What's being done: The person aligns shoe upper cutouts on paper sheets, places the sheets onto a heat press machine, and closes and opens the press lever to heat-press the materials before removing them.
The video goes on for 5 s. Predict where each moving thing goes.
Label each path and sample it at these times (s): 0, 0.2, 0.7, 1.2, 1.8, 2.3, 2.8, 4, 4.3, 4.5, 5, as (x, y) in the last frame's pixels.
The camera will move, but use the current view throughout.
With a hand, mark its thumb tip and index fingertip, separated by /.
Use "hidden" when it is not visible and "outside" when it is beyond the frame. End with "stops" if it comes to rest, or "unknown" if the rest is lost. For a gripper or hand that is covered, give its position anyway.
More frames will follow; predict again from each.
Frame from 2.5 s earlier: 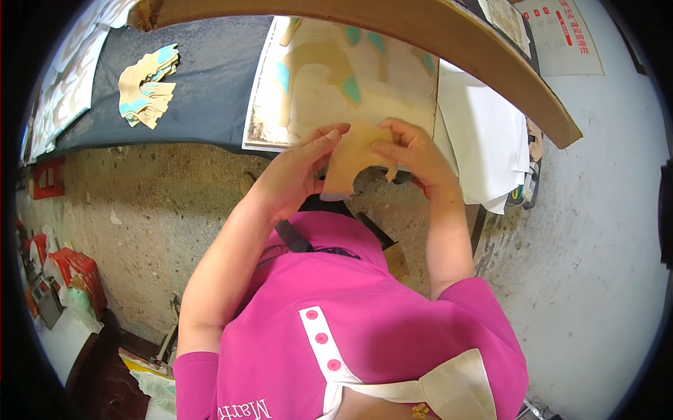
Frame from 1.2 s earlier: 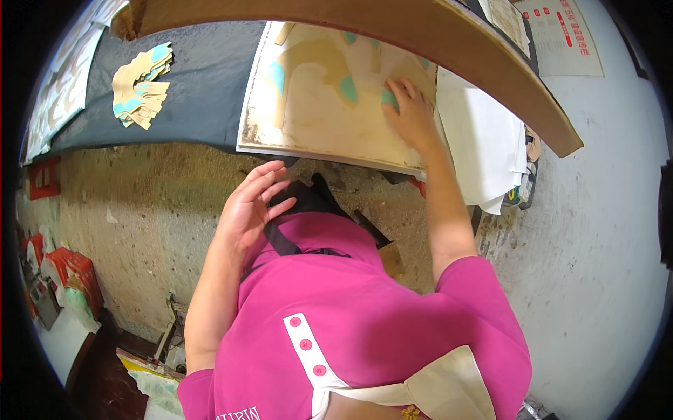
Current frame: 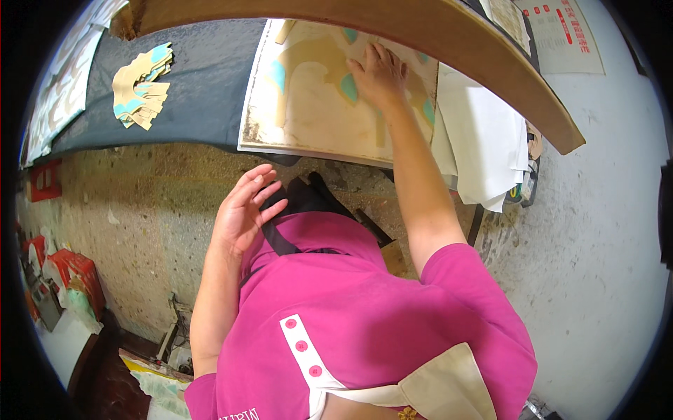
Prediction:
white cover paper sheet with faint blue print: (481, 139) (481, 139) (481, 139) (481, 139) (489, 144) (493, 254) (347, 310) (245, 234) (246, 236) (238, 239) (244, 245)
left hand: (257, 178)/(267, 167) (253, 178)/(263, 166) (261, 176)/(270, 165) (236, 171)/(247, 159) (228, 162)/(237, 153) (421, 268)/(494, 239) (284, 268)/(280, 259) (203, 270)/(208, 259) (200, 278)/(205, 264) stops
right hand: (354, 63)/(373, 45) (374, 86)/(392, 66) (375, 84)/(395, 65) (459, 103)/(466, 98) (468, 170)/(469, 162) (517, 297)/(516, 289) (444, 332)/(452, 324) (363, 64)/(374, 44) (361, 69)/(372, 49) (364, 75)/(376, 53) (366, 81)/(382, 60)

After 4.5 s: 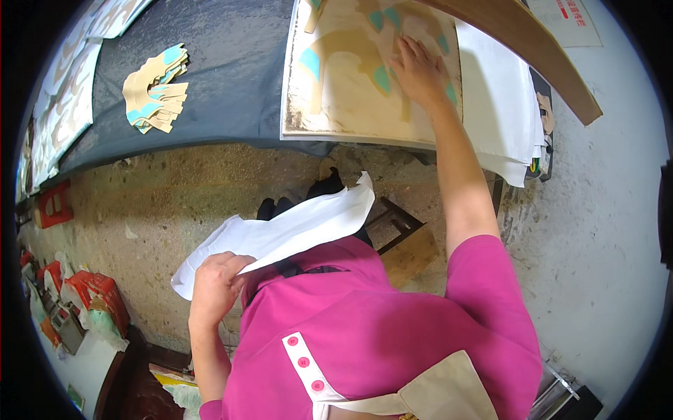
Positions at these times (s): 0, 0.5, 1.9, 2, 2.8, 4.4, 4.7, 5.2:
white cover paper sheet with faint blue print: (284, 233) (290, 238) (281, 239) (282, 238) (383, 200) (275, 39) stops
heat press upper plate with lever: (505, 23) (505, 23) (505, 23) (505, 23) (505, 23) (505, 23) (468, 26) (406, 40)
left hand: (243, 278)/(249, 263) (245, 279)/(253, 266) (245, 282)/(252, 267) (245, 281)/(252, 267) (238, 232)/(232, 222) (266, 72)/(264, 72) (248, 91)/(249, 83) (155, 97)/(142, 63)
right hand: (391, 63)/(400, 41) (396, 68)/(407, 47) (351, 67)/(361, 44) (351, 67)/(361, 44) (460, 192)/(466, 179) unknown

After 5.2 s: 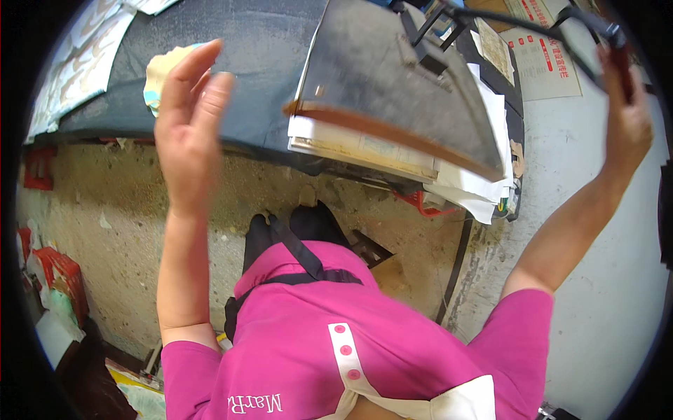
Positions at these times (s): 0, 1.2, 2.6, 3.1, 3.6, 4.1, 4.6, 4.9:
heat press upper plate with lever: (400, 84) (371, 89) (374, 93) (367, 97) (377, 93) (373, 91) (363, 89) (368, 92)
left hand: (224, 76)/(214, 46) (392, 181)/(403, 155) (208, 230)/(208, 221) (207, 233)/(206, 226) (211, 238)/(211, 232) (213, 239)/(213, 233) (202, 220)/(201, 215) (149, 146)/(150, 141)
right hand: (599, 67)/(613, 70) (406, 167)/(409, 168) (400, 131)/(402, 129) (398, 130)/(400, 126) (405, 132)/(407, 128) (404, 132)/(404, 130) (395, 139)/(395, 135) (404, 144)/(404, 139)

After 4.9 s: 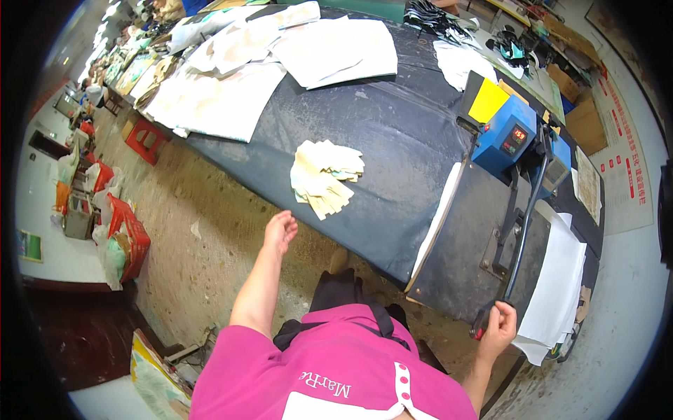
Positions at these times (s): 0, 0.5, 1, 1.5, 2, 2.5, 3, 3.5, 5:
white backing paper sheet: (319, 52) (319, 52) (319, 53) (332, 88) (333, 121) (338, 102) (332, 174) (342, 176) (345, 177)
tan shoe upper cutout: hidden (339, 59) (339, 59) (358, 99) (360, 135) (359, 166) (357, 204) (386, 188) (368, 149)
tan shoe upper cutout: hidden (321, 38) (321, 38) (344, 65) (359, 90) (358, 113) (357, 143) (356, 138) (360, 138)
tan shoe upper cutout: hidden (316, 67) (316, 67) (324, 103) (318, 138) (327, 159) (338, 183) (350, 208) (335, 198)
tan shoe upper cutout: hidden (296, 50) (296, 50) (310, 75) (318, 100) hidden hidden hidden (321, 147)
left hand: (288, 216)/(289, 212) (309, 103)/(306, 100) (309, 83)/(303, 81) (290, 118)/(290, 99) (289, 135)/(283, 140) (285, 121)/(288, 116) (279, 197)/(281, 184) (294, 244)/(293, 244) (350, 126)/(352, 128)
right hand: (495, 308)/(496, 305) (509, 323)/(511, 321) (509, 330)/(510, 329) (511, 329)/(512, 328) (513, 321)/(514, 320) (514, 319)/(518, 316) (525, 317)/(528, 314) (387, 195)/(403, 190) (381, 147)/(389, 146)

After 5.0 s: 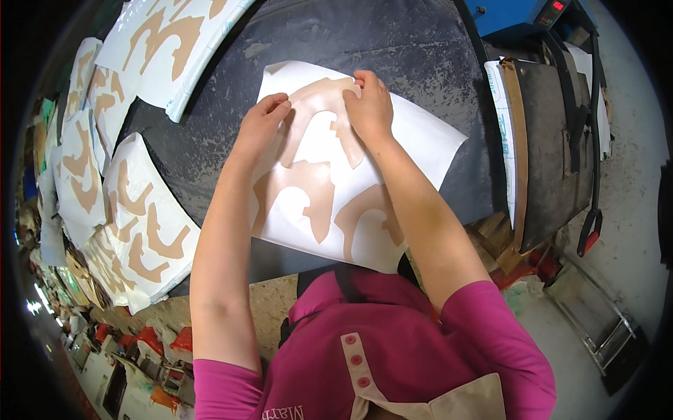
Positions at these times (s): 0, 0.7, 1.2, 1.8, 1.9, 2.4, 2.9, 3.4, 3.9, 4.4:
white backing paper sheet: (352, 168) (352, 168) (352, 168) (352, 168) (352, 168) (352, 168) (352, 168) (346, 170) (344, 198) (346, 299)
tan shoe upper cutout: (328, 99) (290, 162) (365, 195) (355, 190) (356, 192) (287, 346) (311, 196) (272, 259) (409, 281) (502, 311)
tan shoe upper cutout: (313, 103) (291, 164) (367, 200) (356, 196) (357, 198) (292, 364) (311, 200) (271, 269) (415, 296) (506, 316)
tan shoe upper cutout: (368, 206) (368, 206) (368, 206) (377, 206) (378, 208) (279, 312) (311, 194) (272, 249) (411, 286) (501, 308)
tan shoe upper cutout: (298, 181) (298, 181) (298, 181) (298, 181) (298, 181) (298, 181) (279, 185) (273, 245) (407, 276) (498, 305)
left hand: (288, 105)/(288, 99) (294, 86)/(295, 85) (304, 143)/(302, 123) (306, 164)/(312, 141) (308, 163)/(314, 141) (292, 152)/(297, 136) (266, 158)/(269, 156) (248, 156)/(241, 150) (232, 192)/(235, 175) unknown
right hand: (351, 91)/(358, 79) (313, 181)/(303, 177) (387, 194)/(393, 181) (387, 191)/(397, 179) (386, 192)/(392, 176) (304, 310)/(299, 302) (319, 169)/(326, 147) (297, 234)/(293, 229) (439, 269)/(444, 259) (503, 303)/(506, 296)

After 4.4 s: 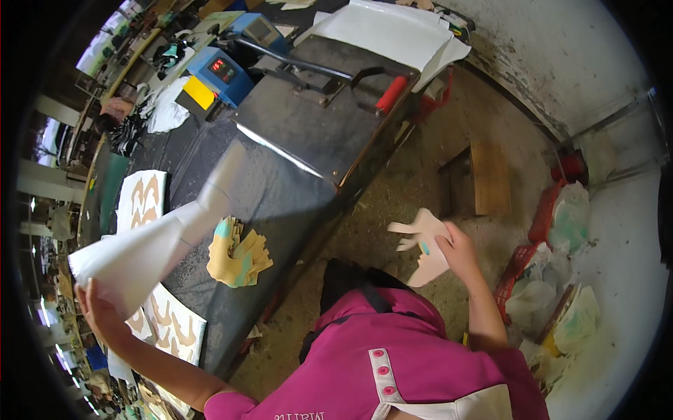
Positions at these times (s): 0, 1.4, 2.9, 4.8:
white cover paper sheet with faint blue print: (279, 150) (279, 150) hidden (327, 116)
heat press upper plate with lever: (321, 105) (321, 105) (325, 105) (285, 57)
white backing paper sheet: (153, 247) (406, 9) (400, 40) (400, 40)
tan shoe upper cutout: (426, 244) (474, 8) outside outside
tan shoe upper cutout: (426, 244) (474, 8) outside outside
tan shoe upper cutout: (426, 244) (475, 6) outside outside
tan shoe upper cutout: (426, 244) (473, 12) outside outside
left hand: (97, 293)/(91, 277) outside (475, 112)/(463, 98) (309, 176)/(312, 178)
right hand: (438, 238)/(441, 228) (475, 11)/(475, 9) (412, 96)/(383, 74) outside

